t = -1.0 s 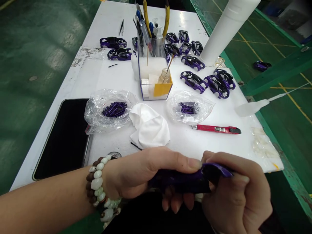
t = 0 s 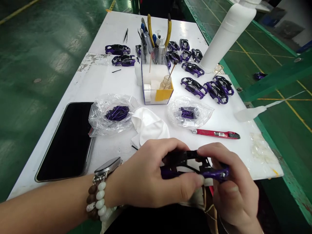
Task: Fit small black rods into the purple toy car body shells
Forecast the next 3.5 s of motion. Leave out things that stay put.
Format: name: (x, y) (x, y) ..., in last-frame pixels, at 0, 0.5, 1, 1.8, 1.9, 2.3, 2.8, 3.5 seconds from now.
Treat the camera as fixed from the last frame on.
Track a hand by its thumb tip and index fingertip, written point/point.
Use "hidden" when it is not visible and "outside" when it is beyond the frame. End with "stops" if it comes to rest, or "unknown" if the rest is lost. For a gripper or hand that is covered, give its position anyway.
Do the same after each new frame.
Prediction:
purple and black toy car shell: (194, 166) (194, 170) (192, 168) (186, 156) (187, 156) (191, 160) (193, 162) (183, 159)
left hand: (206, 182)/(194, 164) (199, 189)/(198, 152) (195, 180)/(192, 156) (184, 164)/(186, 145) (187, 167)/(186, 144) (190, 170)/(192, 143) (190, 172)/(197, 146) (179, 169)/(188, 146)
right hand: (224, 190)/(202, 155) (215, 194)/(204, 158) (213, 194)/(199, 163) (196, 137)/(194, 142) (199, 142)/(195, 141) (198, 177)/(208, 142) (196, 174)/(205, 146) (254, 161)/(261, 123)

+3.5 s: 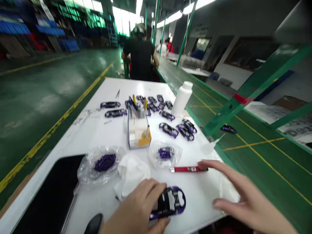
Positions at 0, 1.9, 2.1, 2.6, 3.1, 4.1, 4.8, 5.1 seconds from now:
purple and black toy car shell: (165, 203) (165, 194) (163, 199) (153, 185) (154, 187) (157, 187) stops
purple and black toy car shell: (153, 107) hidden (153, 126) stops
left hand: (163, 215)/(168, 187) (166, 194)/(161, 190) (173, 212)/(164, 187) (165, 194)/(158, 175) (160, 198)/(159, 176) (162, 199)/(157, 173) (166, 207)/(158, 169) (165, 204)/(159, 169)

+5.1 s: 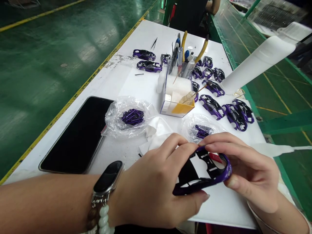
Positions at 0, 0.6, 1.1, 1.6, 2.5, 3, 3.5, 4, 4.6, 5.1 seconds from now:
purple and black toy car shell: (200, 171) (201, 170) (197, 169) (197, 168) (196, 167) (194, 163) stops
left hand: (204, 194)/(204, 148) (208, 191)/(203, 149) (204, 192)/(205, 151) (203, 187)/(201, 149) (202, 182)/(200, 150) (202, 174)/(201, 152) (205, 186)/(205, 154) (205, 180)/(203, 151) (205, 176)/(207, 155) (203, 175)/(203, 161)
right hand: (224, 183)/(208, 150) (221, 180)/(207, 151) (219, 168)/(205, 144) (217, 170)/(205, 145) (214, 170)/(202, 145) (208, 170)/(199, 146) (204, 173)/(201, 153) (210, 177)/(204, 154) (209, 174)/(207, 161) (205, 174)/(204, 163)

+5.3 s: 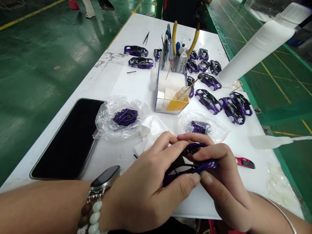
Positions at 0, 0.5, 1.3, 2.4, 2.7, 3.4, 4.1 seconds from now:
purple and black toy car shell: (188, 164) (189, 167) (197, 183) (187, 167) (187, 165) (189, 165) (173, 130)
left hand: (198, 174)/(198, 158) (198, 177)/(197, 158) (196, 204)/(209, 164) (199, 180)/(201, 159) (201, 179)/(199, 156) (202, 167)/(204, 151) (180, 150)/(175, 115)
right hand: (200, 174)/(197, 162) (198, 180)/(198, 163) (206, 209)/(207, 187) (205, 177)/(193, 147) (203, 177)/(188, 149) (207, 162)/(193, 142) (210, 158)/(201, 144)

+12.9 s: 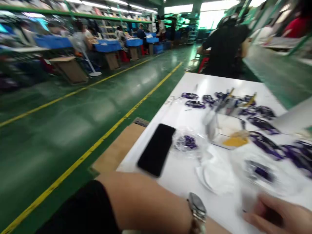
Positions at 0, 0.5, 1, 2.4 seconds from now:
thin needle glue applicator: hidden (259, 130) outside (270, 124)
small black rod: (246, 212) (256, 217) stops
right hand: (241, 208)/(257, 209) (280, 129)/(272, 126) outside (288, 118)/(285, 115)

